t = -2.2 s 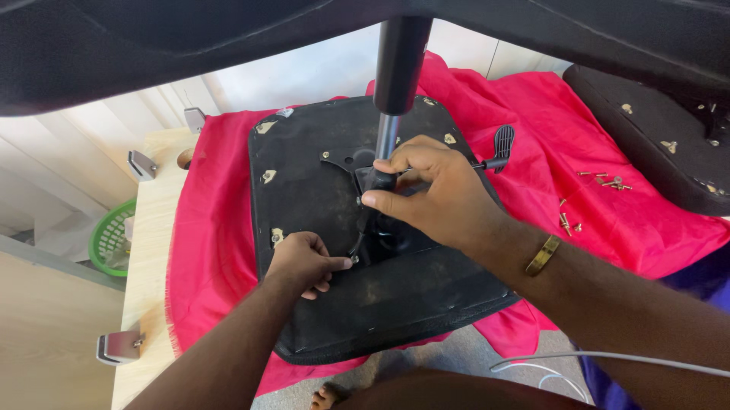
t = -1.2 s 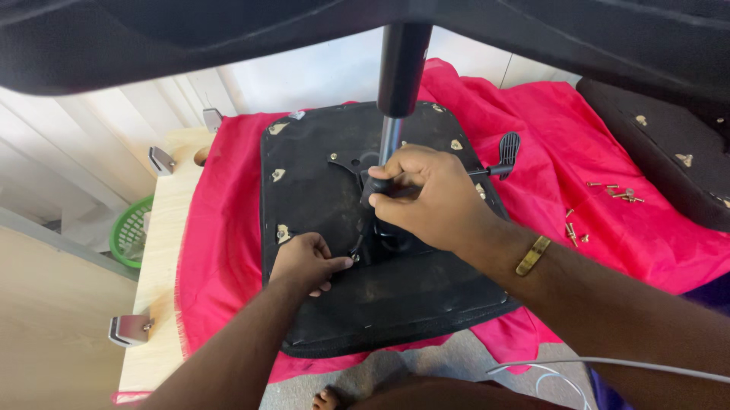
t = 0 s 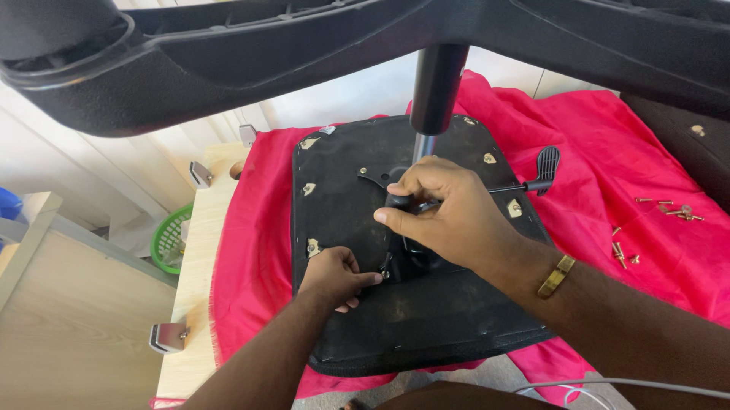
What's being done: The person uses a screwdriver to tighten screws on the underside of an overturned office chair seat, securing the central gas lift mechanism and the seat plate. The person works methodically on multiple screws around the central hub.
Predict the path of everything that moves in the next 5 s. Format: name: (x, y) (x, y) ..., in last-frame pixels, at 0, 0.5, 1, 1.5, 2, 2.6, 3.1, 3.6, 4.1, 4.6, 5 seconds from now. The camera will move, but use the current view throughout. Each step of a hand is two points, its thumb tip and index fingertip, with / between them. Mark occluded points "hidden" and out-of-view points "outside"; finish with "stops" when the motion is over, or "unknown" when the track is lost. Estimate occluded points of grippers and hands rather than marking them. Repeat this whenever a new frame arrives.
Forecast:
black-handled screwdriver: (395, 222) (394, 215) (397, 217) (394, 216) (405, 211) (400, 214) (405, 212) stops
right hand: (383, 216)/(394, 200) (389, 211)/(398, 174) (391, 214)/(404, 193) (386, 211)/(399, 191) (403, 206)/(409, 187) (396, 209)/(401, 185) (401, 203)/(405, 182) (410, 198)/(418, 184) (401, 206)/(413, 186) (405, 203)/(411, 178) (407, 207)/(404, 184)

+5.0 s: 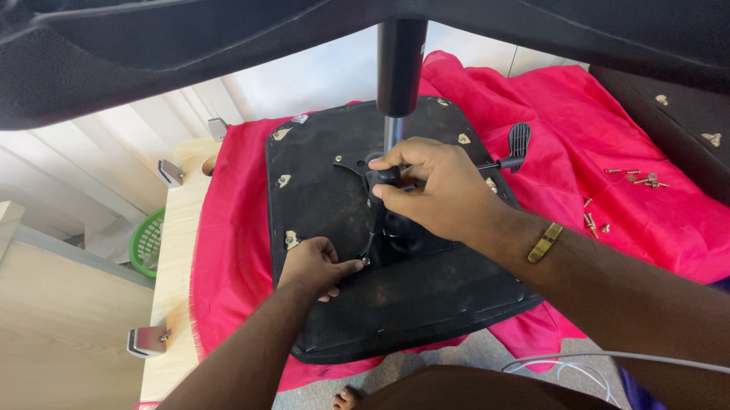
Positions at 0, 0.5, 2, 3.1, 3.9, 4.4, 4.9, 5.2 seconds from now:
black-handled screwdriver: (381, 199) (372, 202) (384, 208) (395, 209) (394, 211) (380, 215) stops
right hand: (379, 193)/(375, 170) (370, 210)/(371, 177) (383, 215)/(378, 179) (400, 215)/(396, 187) (399, 218)/(390, 188) (376, 219)/(360, 179) (377, 219)/(355, 182) (369, 221)/(351, 184)

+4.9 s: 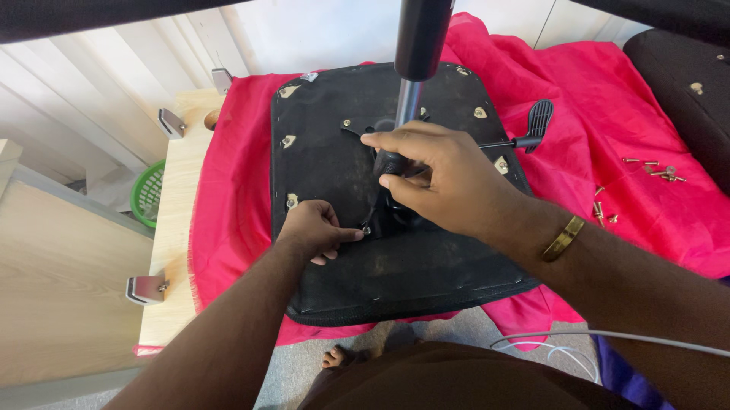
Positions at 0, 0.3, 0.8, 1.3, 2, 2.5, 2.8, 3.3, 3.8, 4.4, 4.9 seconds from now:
black-handled screwdriver: (383, 180) (386, 179) (375, 178) (371, 175) (366, 168) (374, 173) (373, 174) (375, 177) (375, 174) (379, 172) (381, 168)
right hand: (385, 182)/(365, 140) (376, 183)/(360, 142) (370, 184)/(351, 138) (368, 176)/(347, 144) (367, 174)/(372, 108) (365, 171)/(379, 153) (366, 174)/(366, 155) (370, 176)/(373, 154) (366, 176)/(370, 158) (376, 176)/(389, 152) (373, 169)/(391, 152)

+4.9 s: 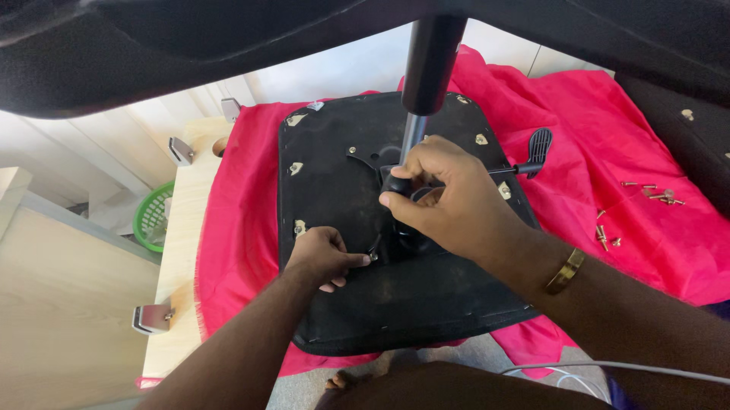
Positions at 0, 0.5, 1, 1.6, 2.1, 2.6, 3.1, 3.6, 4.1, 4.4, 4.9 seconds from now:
black-handled screwdriver: (392, 200) (392, 210) (395, 207) (384, 206) (383, 204) (378, 206) (379, 203) (378, 204) (383, 206) (387, 202) (388, 203)
right hand: (385, 201)/(402, 185) (395, 212)/(404, 192) (398, 205)/(396, 185) (383, 204)/(378, 181) (380, 203)/(388, 179) (371, 204)/(383, 185) (369, 200)/(384, 182) (374, 202)/(380, 183) (374, 208)/(378, 190) (378, 202)/(391, 185) (378, 202)/(386, 183)

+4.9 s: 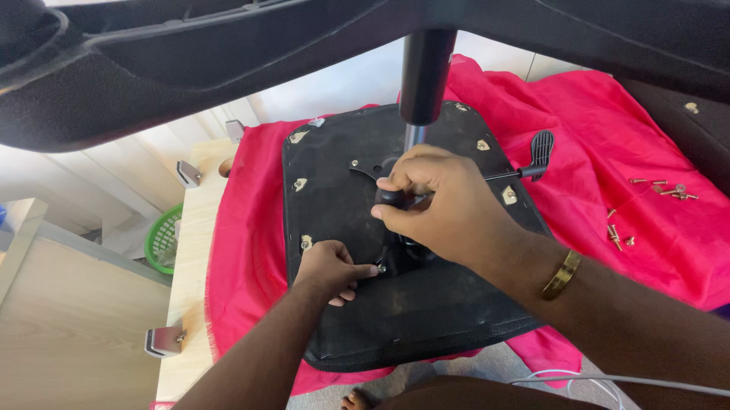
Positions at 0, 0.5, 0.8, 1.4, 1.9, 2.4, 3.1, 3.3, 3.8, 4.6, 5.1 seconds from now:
right hand: (379, 211)/(386, 192) (381, 210)/(388, 193) (378, 212)/(375, 191) (381, 216)/(385, 192) (387, 203)/(383, 185) (385, 214)/(396, 196) (385, 222)/(397, 204) (394, 215)/(404, 197) (390, 210)/(401, 190) (384, 214)/(393, 196) (383, 213)/(393, 193)

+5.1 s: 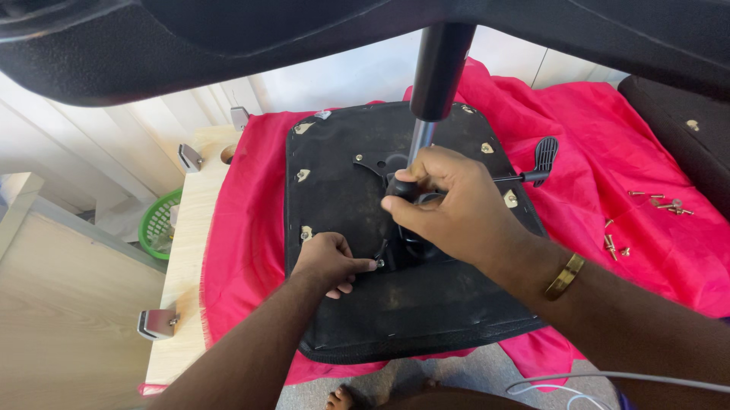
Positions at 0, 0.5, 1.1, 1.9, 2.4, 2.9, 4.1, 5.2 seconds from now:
right hand: (390, 205)/(401, 186) (395, 206)/(404, 189) (410, 195)/(418, 180) (403, 197)/(414, 183) (401, 204)/(405, 182) (401, 201)/(406, 183) (402, 199)/(402, 179) (387, 200)/(379, 175)

